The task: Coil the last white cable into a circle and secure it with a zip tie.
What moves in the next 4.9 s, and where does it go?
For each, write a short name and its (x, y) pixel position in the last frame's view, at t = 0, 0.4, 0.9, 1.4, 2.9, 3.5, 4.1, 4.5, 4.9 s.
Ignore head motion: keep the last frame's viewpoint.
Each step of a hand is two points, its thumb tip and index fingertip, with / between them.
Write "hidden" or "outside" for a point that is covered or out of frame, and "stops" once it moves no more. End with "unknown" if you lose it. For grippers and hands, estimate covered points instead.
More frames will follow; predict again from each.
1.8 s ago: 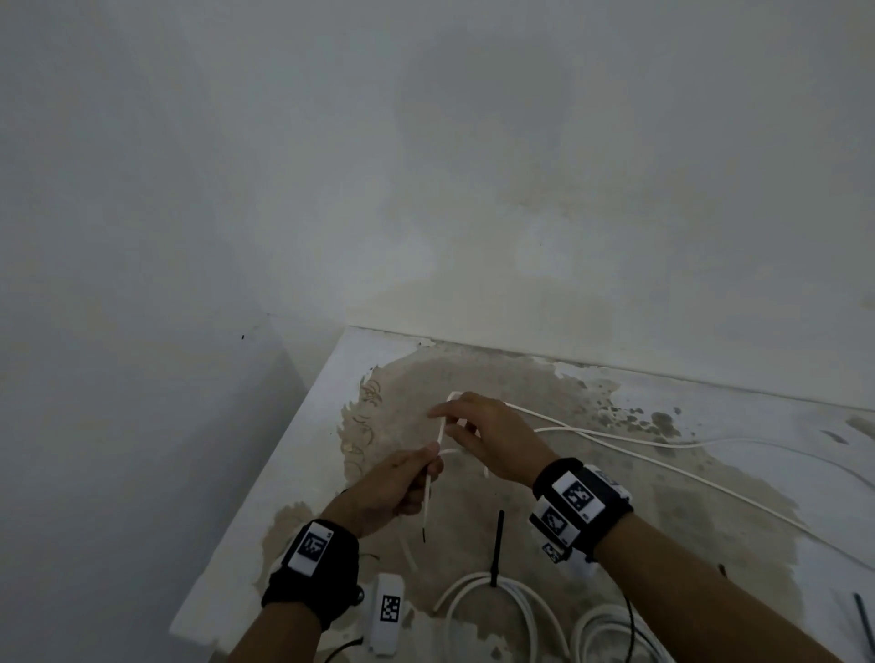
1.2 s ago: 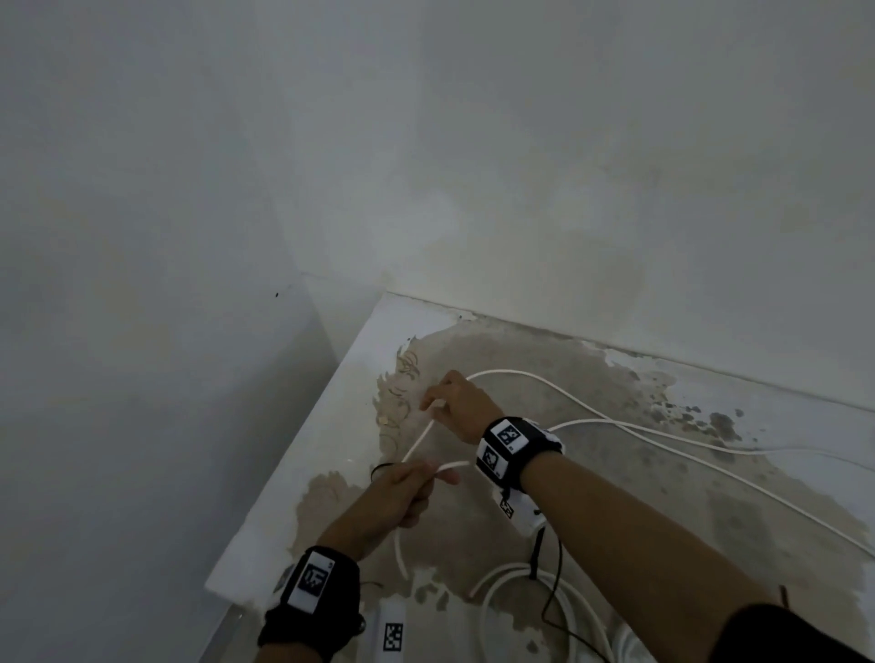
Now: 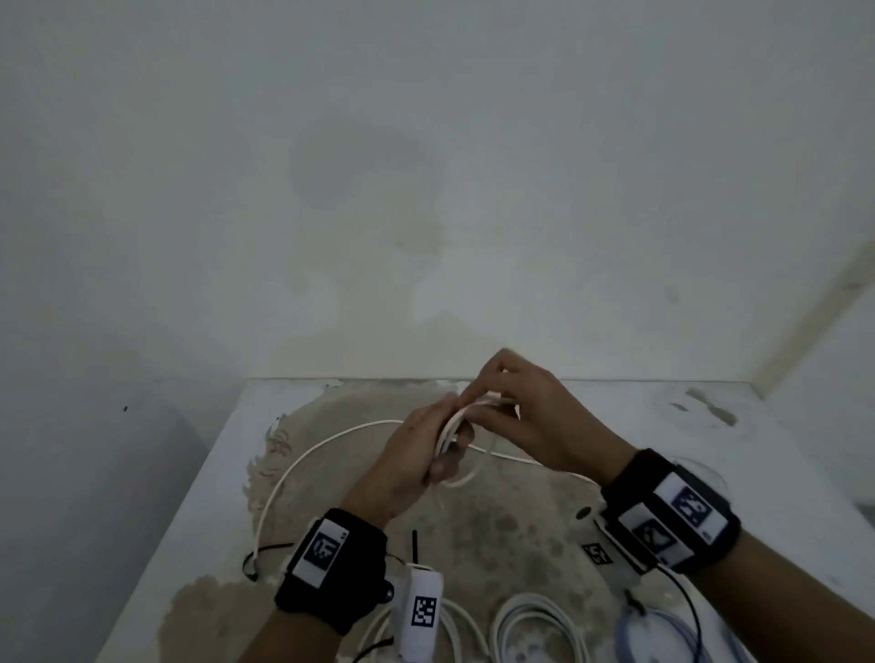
white cable: (462, 435) (519, 431) (451, 387) (525, 424) (502, 383) (531, 409) (493, 344) (498, 344) (478, 334)
left hand: (457, 393)/(483, 424) (479, 380)/(499, 401) (389, 344)/(404, 354) (530, 365)/(552, 399) (496, 329)/(517, 353) (523, 347)/(523, 372) (445, 321)/(459, 330) (449, 344)/(481, 329) (420, 304)/(457, 294)
right hand: (470, 408)/(465, 404) (544, 379)/(536, 394) (595, 446)/(585, 449) (549, 409)/(549, 405) (517, 393)/(508, 395) (577, 338)/(578, 354) (519, 353)/(510, 370) (536, 326)/(531, 341) (523, 337)/(511, 310)

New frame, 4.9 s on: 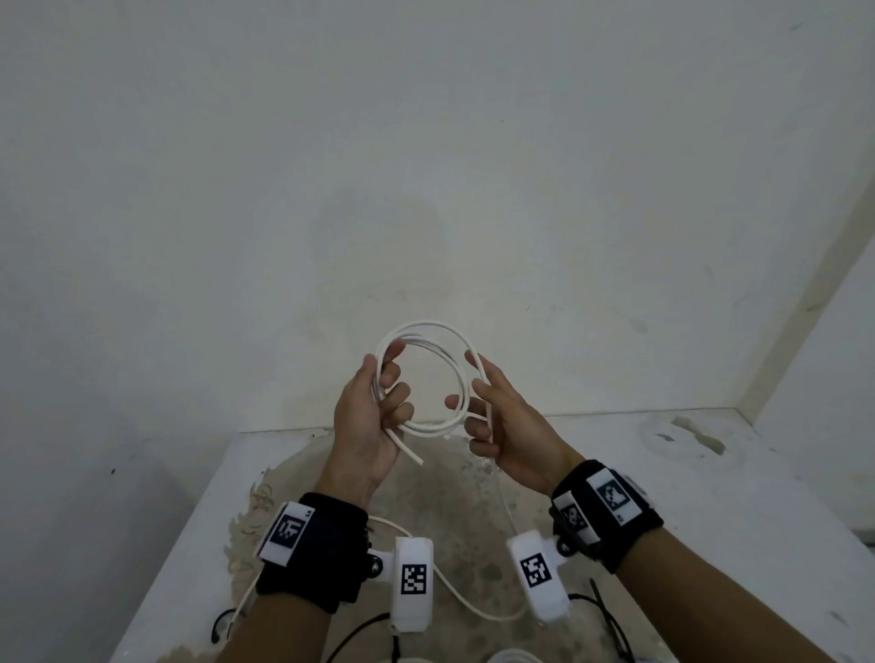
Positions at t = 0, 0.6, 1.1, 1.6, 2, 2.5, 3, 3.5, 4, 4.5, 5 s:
white cable: (429, 381) (372, 372) (458, 418) (463, 401) (471, 404) (334, 371) (422, 403) (470, 451) (417, 399) (444, 455) (511, 502)
left hand: (371, 357)/(405, 345) (326, 348)/(353, 340) (440, 374)/(467, 394) (408, 359)/(443, 368) (427, 361)/(437, 392) (267, 347)/(284, 369) (391, 349)/(404, 374) (465, 381)/(476, 429) (366, 360)/(375, 384) (429, 395)/(452, 425) (488, 402)/(506, 450)
right hand: (473, 382)/(461, 356) (490, 438)/(484, 450) (476, 347)/(476, 353) (493, 360)/(482, 382) (494, 357)/(481, 382) (533, 394)/(523, 400) (456, 429)/(447, 435) (459, 412)/(469, 404) (544, 436)/(536, 463) (465, 514)/(455, 522) (511, 421)/(485, 434)

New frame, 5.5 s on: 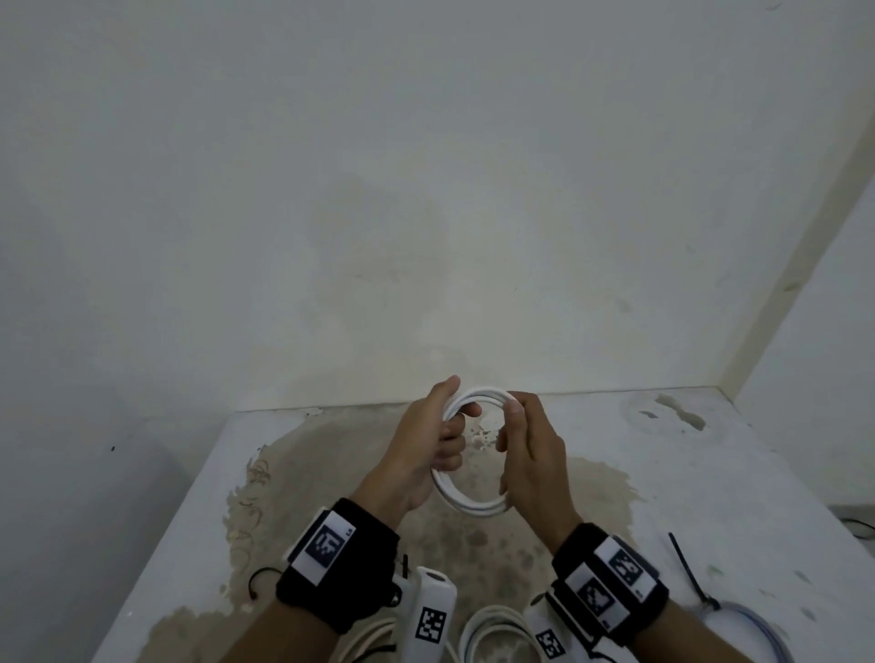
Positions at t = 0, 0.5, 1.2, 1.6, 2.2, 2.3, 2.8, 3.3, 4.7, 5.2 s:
white cable: (477, 451) (393, 475) (317, 518) (352, 539) (372, 532) (384, 526) (445, 460) (466, 471) (471, 476) (477, 472)
black zip tie: (261, 571) (261, 571) (261, 571) (261, 576) (277, 554) (311, 539) (417, 501) (477, 452) (466, 441) (476, 446)
left hand: (459, 379)/(479, 416) (386, 402)/(376, 439) (279, 459)/(296, 484) (257, 595)/(254, 584) (283, 567)/(278, 565) (308, 549)/(302, 554) (407, 518)/(390, 532) (447, 463)/(448, 479) (450, 434)/(453, 419) (464, 445)/(470, 429)
right hand: (507, 403)/(494, 408) (414, 422)/(400, 431) (325, 451)/(328, 494) (364, 479)/(369, 517) (388, 477)/(389, 518) (396, 475)/(398, 514) (452, 450)/(444, 489) (478, 457)/(473, 503) (490, 440)/(477, 418) (499, 443)/(487, 419)

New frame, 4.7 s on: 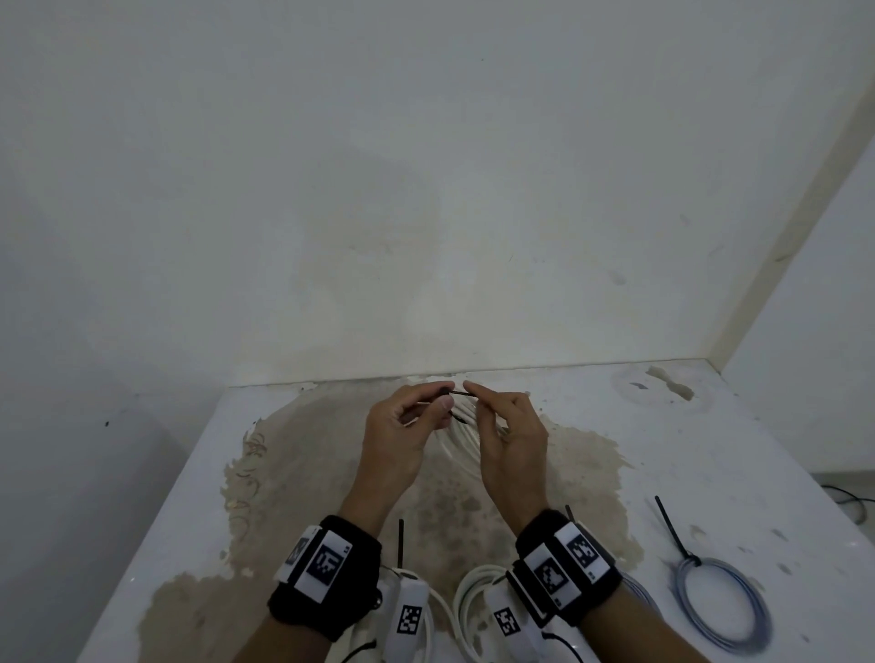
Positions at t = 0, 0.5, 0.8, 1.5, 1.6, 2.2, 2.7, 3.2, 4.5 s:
white cable: (465, 440) (470, 437) (509, 443) (532, 447) (525, 452) (506, 454) (504, 475) (510, 482) (514, 463)
black zip tie: (459, 403) (469, 409) (514, 410) (545, 410) (542, 413) (526, 400) (510, 396) (518, 402) (534, 372)
left hand: (444, 400)/(446, 386) (458, 410)/(463, 395) (499, 412)/(506, 400) (525, 403)/(529, 398) (524, 404)/(531, 399) (502, 376)/(501, 374) (494, 383)/(495, 384) (509, 393)/(517, 399) (504, 394)/(519, 395)
right hand: (483, 406)/(470, 385) (492, 409)/(480, 386) (530, 415)/(521, 389) (553, 408)/(545, 393) (549, 406)/(540, 393) (534, 405)/(517, 402) (511, 423)/(507, 410) (518, 410)/(508, 414) (523, 395)/(519, 396)

